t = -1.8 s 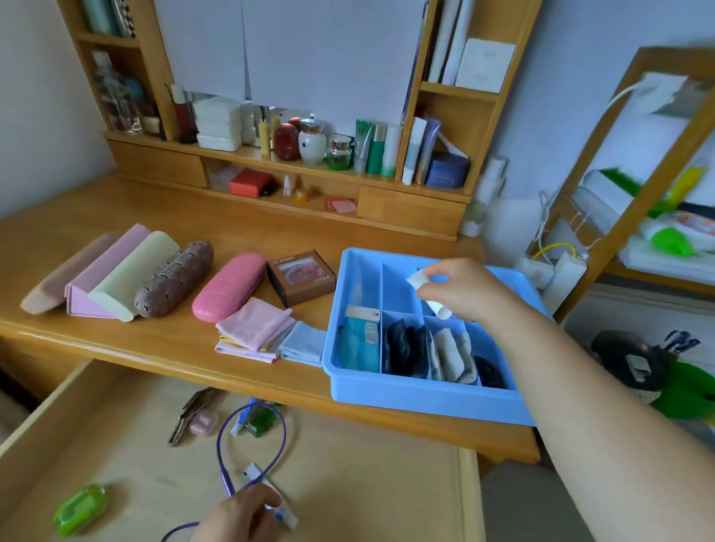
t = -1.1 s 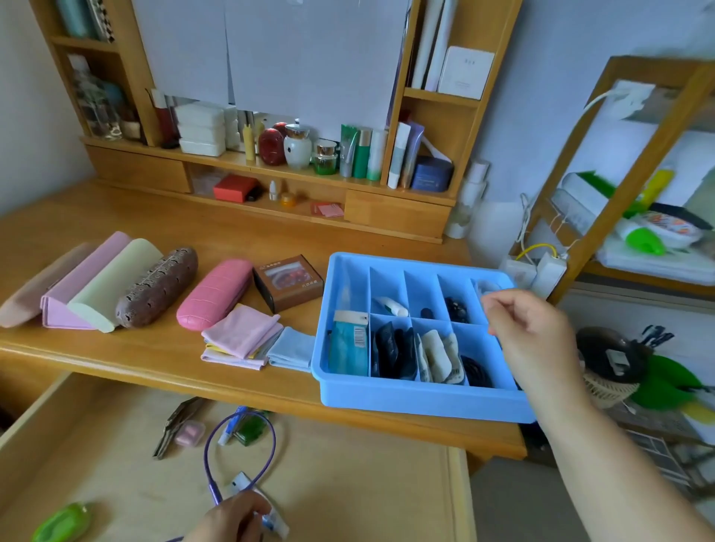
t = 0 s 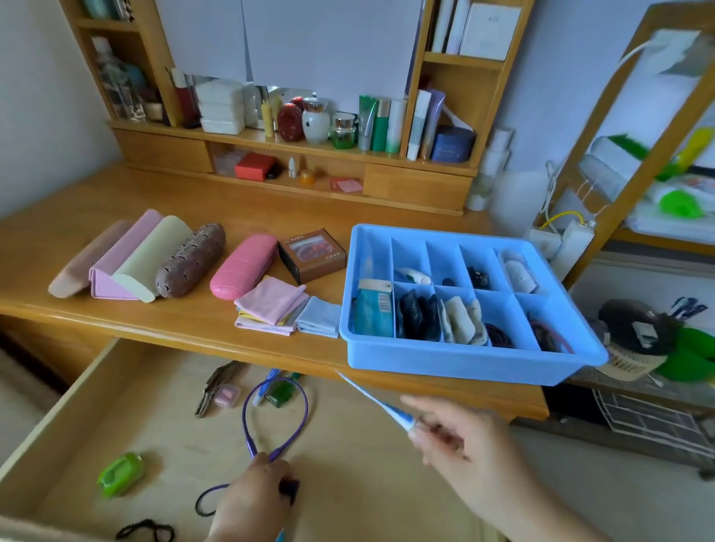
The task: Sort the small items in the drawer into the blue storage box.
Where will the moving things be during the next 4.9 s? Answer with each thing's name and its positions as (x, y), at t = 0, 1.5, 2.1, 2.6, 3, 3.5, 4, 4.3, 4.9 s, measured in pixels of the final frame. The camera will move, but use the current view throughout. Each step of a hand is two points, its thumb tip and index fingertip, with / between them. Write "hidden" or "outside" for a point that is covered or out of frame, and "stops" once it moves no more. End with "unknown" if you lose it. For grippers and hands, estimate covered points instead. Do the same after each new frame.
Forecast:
flat white and blue tube: (389, 410) (400, 270) (400, 270) hidden hidden hidden hidden hidden hidden
teal tube with white cap: (280, 535) (275, 530) (389, 367) (405, 262) (401, 272) stops
purple lanyard: (257, 450) (250, 442) (262, 449) (261, 443) (265, 445) (267, 455) (301, 434) (309, 435) (279, 362)
left hand: (295, 486)/(300, 481) (242, 444)/(243, 443) (269, 475)/(269, 480) (282, 464)/(276, 469) (278, 474)/(277, 471) (271, 465)/(257, 463) (304, 461)/(300, 465) (304, 473)/(323, 468) (290, 352)/(310, 358)
right hand: (407, 438)/(390, 418) (257, 512)/(290, 511) (386, 375)/(379, 386) (402, 232)/(411, 241) (404, 278)/(408, 292) (321, 478)/(314, 476) (323, 443)/(319, 449) (311, 437)/(289, 455) (315, 514)/(301, 502)

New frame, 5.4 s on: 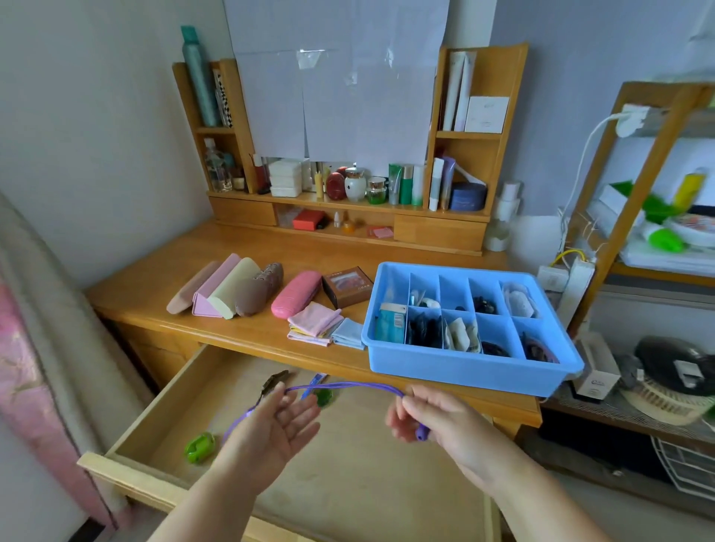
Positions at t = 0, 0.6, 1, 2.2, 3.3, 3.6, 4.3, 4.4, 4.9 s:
purple lanyard: (324, 387) (372, 407) (355, 389) (422, 376) (463, 294) (458, 281) (461, 306) (459, 305) (449, 302)
left hand: (288, 385)/(299, 396) (378, 402)/(390, 419) (339, 354)/(352, 366) (391, 394)/(391, 395) (469, 294)/(483, 266) (451, 277)/(481, 263) (458, 309)/(456, 300) (465, 308)/(460, 297) (439, 287)/(447, 288)
right hand: (400, 401)/(396, 425) (415, 329)/(411, 347) (440, 395)/(427, 412) (443, 341)/(426, 348) (463, 270)/(439, 276) (462, 262)/(458, 268) (473, 303)/(467, 294) (473, 302)/(457, 289) (455, 304)/(456, 314)

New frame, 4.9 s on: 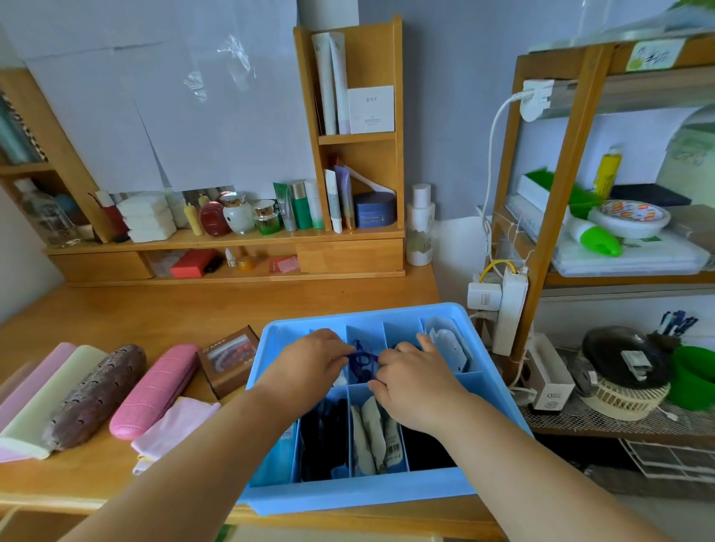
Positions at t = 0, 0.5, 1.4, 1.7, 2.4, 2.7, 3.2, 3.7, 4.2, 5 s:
blue ointment tube: hidden hidden hidden hidden (180, 541) outside outside outside (315, 360) (320, 368)
small dark green bottle: hidden hidden hidden hidden (202, 540) outside outside hidden hidden outside
left hand: (343, 351)/(356, 346) (366, 362)/(361, 379) (347, 366)/(345, 372) outside outside outside outside (208, 521)/(251, 526) outside outside
right hand: (366, 372)/(374, 378) (369, 374)/(376, 365) (383, 354)/(373, 343) outside (222, 527)/(197, 481) outside outside outside (316, 368)/(321, 358) outside

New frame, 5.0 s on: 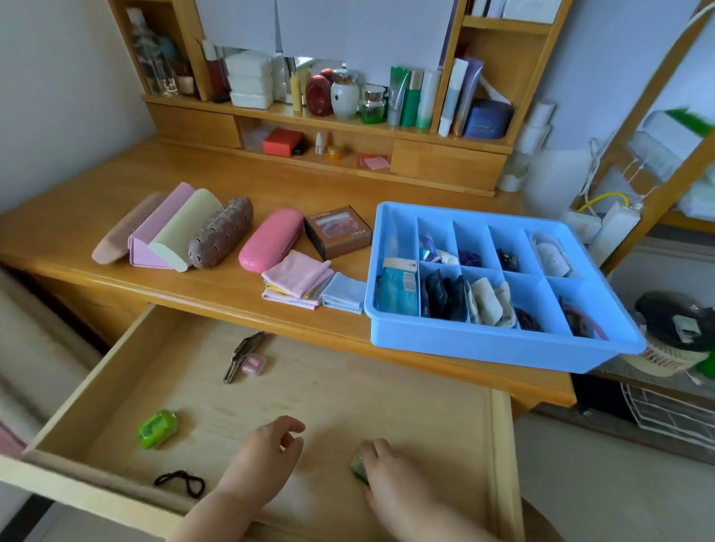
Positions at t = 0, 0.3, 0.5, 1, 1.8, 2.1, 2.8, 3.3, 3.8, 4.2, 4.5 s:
small dark green bottle: (361, 467) (393, 377) (444, 228) (441, 235) (438, 244) stops
metal wristwatch: (242, 354) (242, 354) (242, 354) (242, 354) (245, 345) (325, 392) (488, 281) (553, 228) (551, 269) (561, 261) (561, 261)
left hand: (298, 442)/(305, 433) (303, 440)/(312, 428) (302, 439)/(308, 429) (302, 433)/(308, 424) (228, 351)/(236, 362) (320, 403)/(327, 401) (475, 281)/(499, 290) (556, 231)/(546, 244) (545, 258)/(533, 259) (486, 277)/(495, 272) (408, 344)/(406, 317)
right hand: (371, 474)/(364, 440) (386, 400)/(373, 345) (439, 228)/(454, 221) (432, 223)/(439, 223) (340, 440)/(336, 428) (315, 394)/(303, 396) (501, 307)/(500, 275) (563, 316)/(552, 321) (560, 316)/(554, 330) (527, 341)/(534, 327) (503, 353)/(499, 334)

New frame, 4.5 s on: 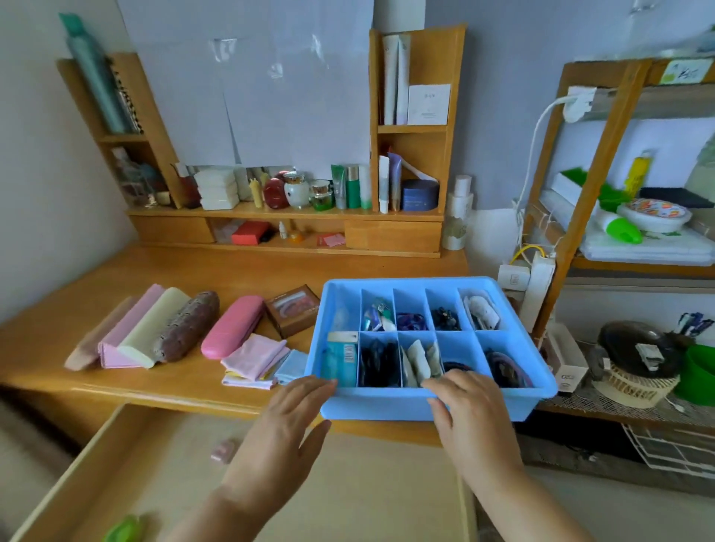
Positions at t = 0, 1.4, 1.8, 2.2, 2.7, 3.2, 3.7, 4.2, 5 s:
lime green small case: (124, 531) (154, 526) (290, 501) (329, 509) (352, 391) (411, 313) stops
small pink clear case: (225, 450) (225, 450) (225, 450) (239, 462) (259, 478) (283, 497) (382, 338) (413, 326) (413, 326)
left hand: (336, 416)/(338, 389) (163, 539)/(156, 513) (289, 533)/(291, 489) (231, 454)/(238, 416) (303, 500)/(300, 499) (290, 505)/(297, 490) (388, 334)/(381, 323) (333, 338)/(343, 330) outside
right hand: (438, 411)/(430, 393) outside (281, 513)/(275, 497) (320, 526)/(320, 505) (344, 408)/(352, 375) (411, 296)/(418, 283) (431, 383)/(432, 387) (433, 389)/(429, 397) outside

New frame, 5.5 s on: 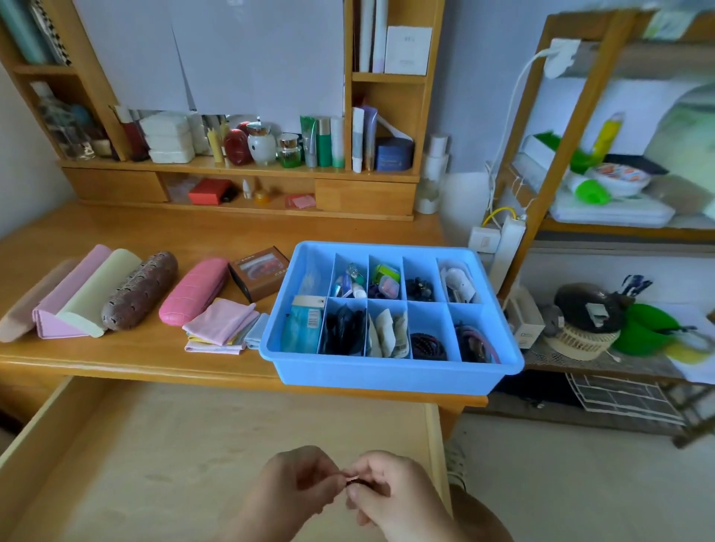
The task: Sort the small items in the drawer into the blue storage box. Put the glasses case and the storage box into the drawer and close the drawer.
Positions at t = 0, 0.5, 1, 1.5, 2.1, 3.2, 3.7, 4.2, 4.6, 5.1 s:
black hair tie: (355, 482) (488, 304) (473, 340) (473, 340) hidden hidden hidden hidden hidden hidden
wooden drawer: (223, 475) (223, 475) (223, 475) hidden hidden (263, 502) stops
small red box: hidden hidden hidden hidden (298, 394) (292, 392) (187, 386) (186, 445) (185, 514) (198, 526)
white dental floss pick: hidden hidden hidden hidden (153, 386) hidden hidden hidden (148, 473) (188, 483)
left hand: (339, 480)/(335, 490) (290, 492)/(305, 483) (278, 498)/(288, 500) unknown
right hand: (352, 489)/(340, 486) (501, 311)/(503, 312) (446, 428)/(440, 414) unknown

